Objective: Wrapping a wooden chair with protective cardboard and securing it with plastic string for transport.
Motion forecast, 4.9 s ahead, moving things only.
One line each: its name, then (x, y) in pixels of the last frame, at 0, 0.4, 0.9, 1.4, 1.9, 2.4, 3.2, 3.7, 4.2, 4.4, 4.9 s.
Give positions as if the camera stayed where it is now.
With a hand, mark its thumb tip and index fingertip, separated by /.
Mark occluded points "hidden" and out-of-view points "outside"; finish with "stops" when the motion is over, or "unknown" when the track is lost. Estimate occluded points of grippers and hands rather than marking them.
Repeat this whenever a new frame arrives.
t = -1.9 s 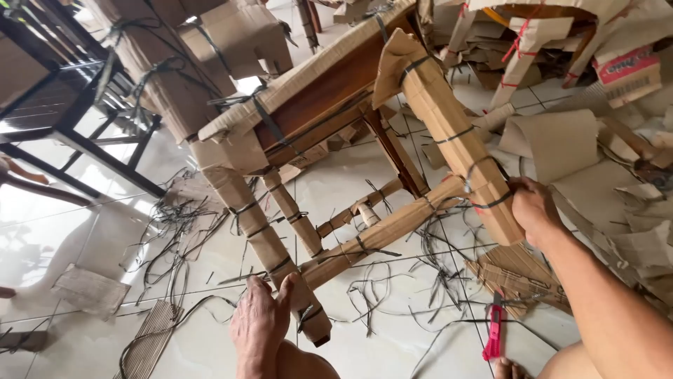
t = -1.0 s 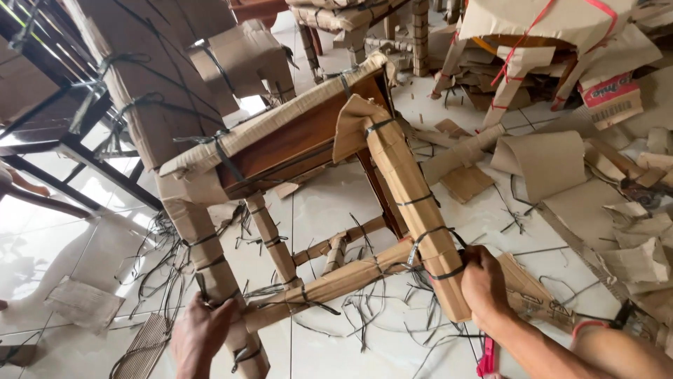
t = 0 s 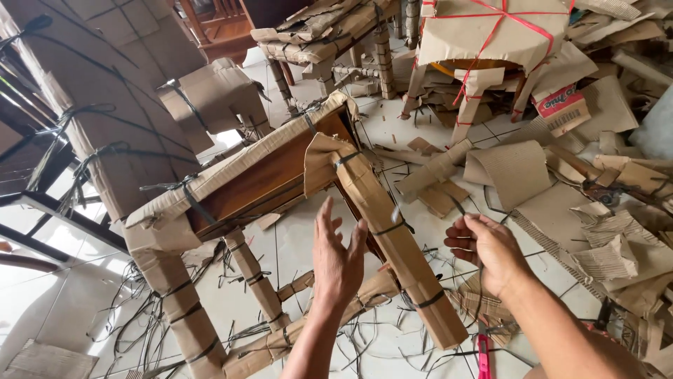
cardboard-wrapped wooden chair: (258, 179) (259, 171) (262, 163) (247, 165) stops
short black plastic string: (463, 214) (483, 167) (401, 193) (401, 180) (382, 179) (376, 191) (375, 192) (352, 196) (364, 206) (369, 205) (371, 202)
left hand: (364, 221)/(333, 203) (351, 188)/(362, 189) (369, 197)/(386, 207) (357, 195)/(361, 199) (376, 185)/(374, 176) (378, 215)/(387, 192) (366, 193)/(370, 208) (358, 197)/(355, 193) (363, 216)/(360, 198) (376, 222)/(366, 202) (363, 207)/(368, 200)
right hand: (467, 214)/(457, 222) (489, 161)/(477, 172) (405, 201)/(389, 204) (409, 169)/(412, 182) (383, 196)/(392, 202) (363, 203)/(372, 212) (384, 194)/(381, 183) (370, 204)/(360, 197) (372, 197)/(378, 207) (372, 198)/(378, 207) (377, 191)/(383, 198)

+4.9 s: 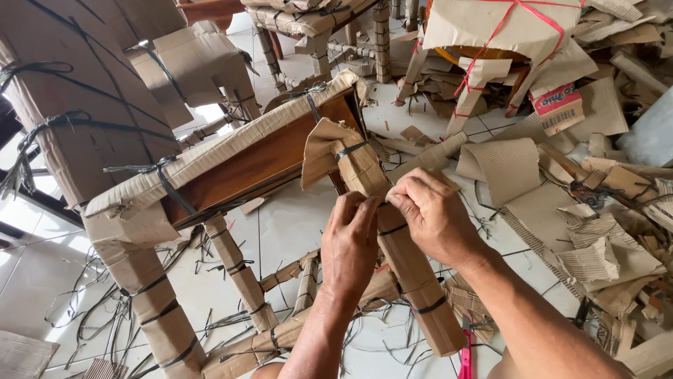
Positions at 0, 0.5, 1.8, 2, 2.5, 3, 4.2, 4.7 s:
short black plastic string: (383, 204) (378, 196) (388, 191) (391, 192) (372, 192) (393, 178) (380, 192) (382, 193)
left hand: (373, 209)/(378, 202) (354, 201)/(361, 214) (349, 187)/(364, 206) (353, 184)/(368, 201) (380, 188)/(383, 196) (388, 194)/(391, 191) (377, 197)/(335, 160) (383, 209)/(336, 162)
right hand: (391, 193)/(396, 201) (403, 181)/(413, 186) (433, 143)/(429, 167) (433, 148)/(426, 171) (392, 181)/(387, 206) (411, 165)/(395, 145) (389, 192)/(389, 189) (384, 186)/(384, 187)

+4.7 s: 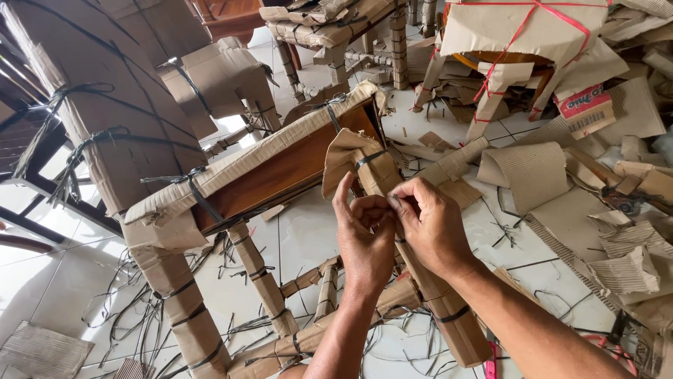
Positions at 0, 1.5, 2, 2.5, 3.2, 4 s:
left hand: (391, 220)/(345, 174) (380, 216)/(368, 187) (389, 218)/(389, 208) (391, 218)/(387, 210) (370, 227)/(374, 224) (365, 203)/(370, 212)
right hand: (391, 198)/(392, 198) (399, 211)/(392, 211) (396, 209)/(396, 211) (393, 210)/(393, 212) (411, 197)/(420, 208) (420, 176)/(419, 190)

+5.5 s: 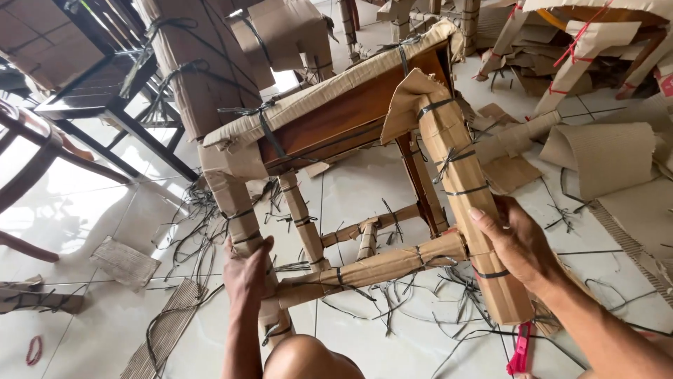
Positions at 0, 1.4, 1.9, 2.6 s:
cardboard-wrapped wooden chair: (326, 126) (327, 126) (337, 130) (360, 148)
left hand: (271, 243)/(234, 233) (261, 233)/(255, 237) (263, 229)/(260, 230) (289, 245)/(284, 244)
right hand: (475, 216)/(480, 201) (452, 227)/(468, 236) (491, 241)/(476, 244) (490, 263)/(470, 253)

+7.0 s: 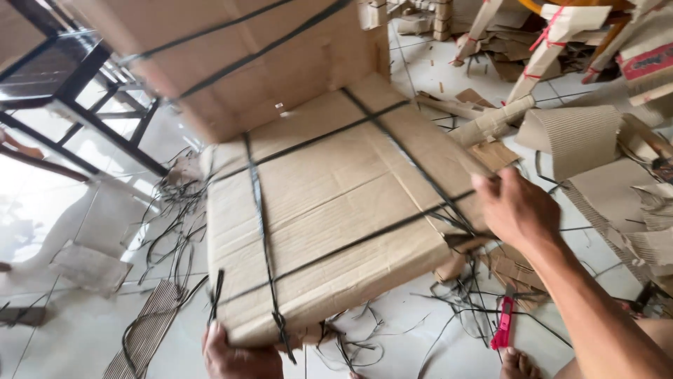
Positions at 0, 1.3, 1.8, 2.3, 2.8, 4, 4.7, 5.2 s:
cardboard-wrapped wooden chair: (331, 200) (262, 193) (251, 192) (254, 176) (278, 163) (264, 173) stops
long black plastic string: hidden hidden hidden (387, 366) (387, 366) outside (391, 284) (385, 281)
left hand: (211, 331)/(219, 316) (236, 257)/(252, 256) (208, 237)/(212, 256) (199, 228)/(207, 242) (192, 230)/(215, 224) (197, 230)/(218, 222) (208, 242)/(233, 252) (295, 299)/(298, 298)
right hand: (476, 179)/(498, 192) (358, 191)/(359, 187) (334, 194)/(356, 189) (421, 229)/(425, 230) (447, 344)/(446, 330) (385, 371)/(381, 366) (412, 284)/(407, 286) (406, 280)/(404, 282)

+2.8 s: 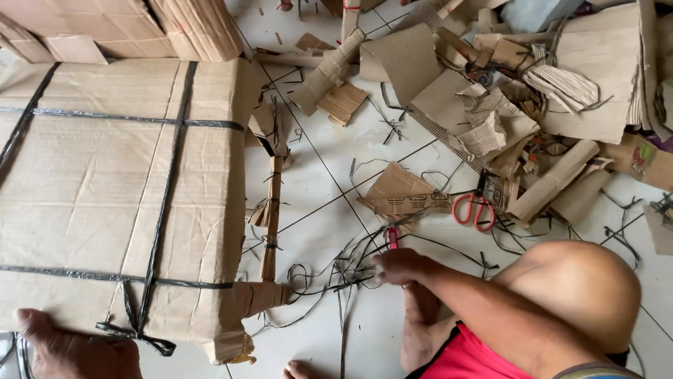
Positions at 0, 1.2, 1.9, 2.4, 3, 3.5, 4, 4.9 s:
cardboard-wrapped wooden chair: (105, 179) (91, 200) (99, 199) stops
long black plastic string: (343, 321) (341, 346) (314, 252) (305, 252) (280, 269) (282, 253) (276, 266) (290, 363)
left hand: (21, 321)/(62, 294) (30, 317)/(66, 289) (63, 322)/(112, 314) (224, 319)/(229, 316) (237, 289)/(234, 290) (248, 325)/(243, 325) (245, 306)/(239, 306) (268, 302)/(277, 303)
right hand: (384, 276)/(379, 265) (345, 329)/(340, 327) (334, 242)/(330, 246) (327, 241)/(326, 244) (290, 263)/(293, 268) (296, 250)/(295, 258) (287, 263)/(286, 268) (332, 378)/outside

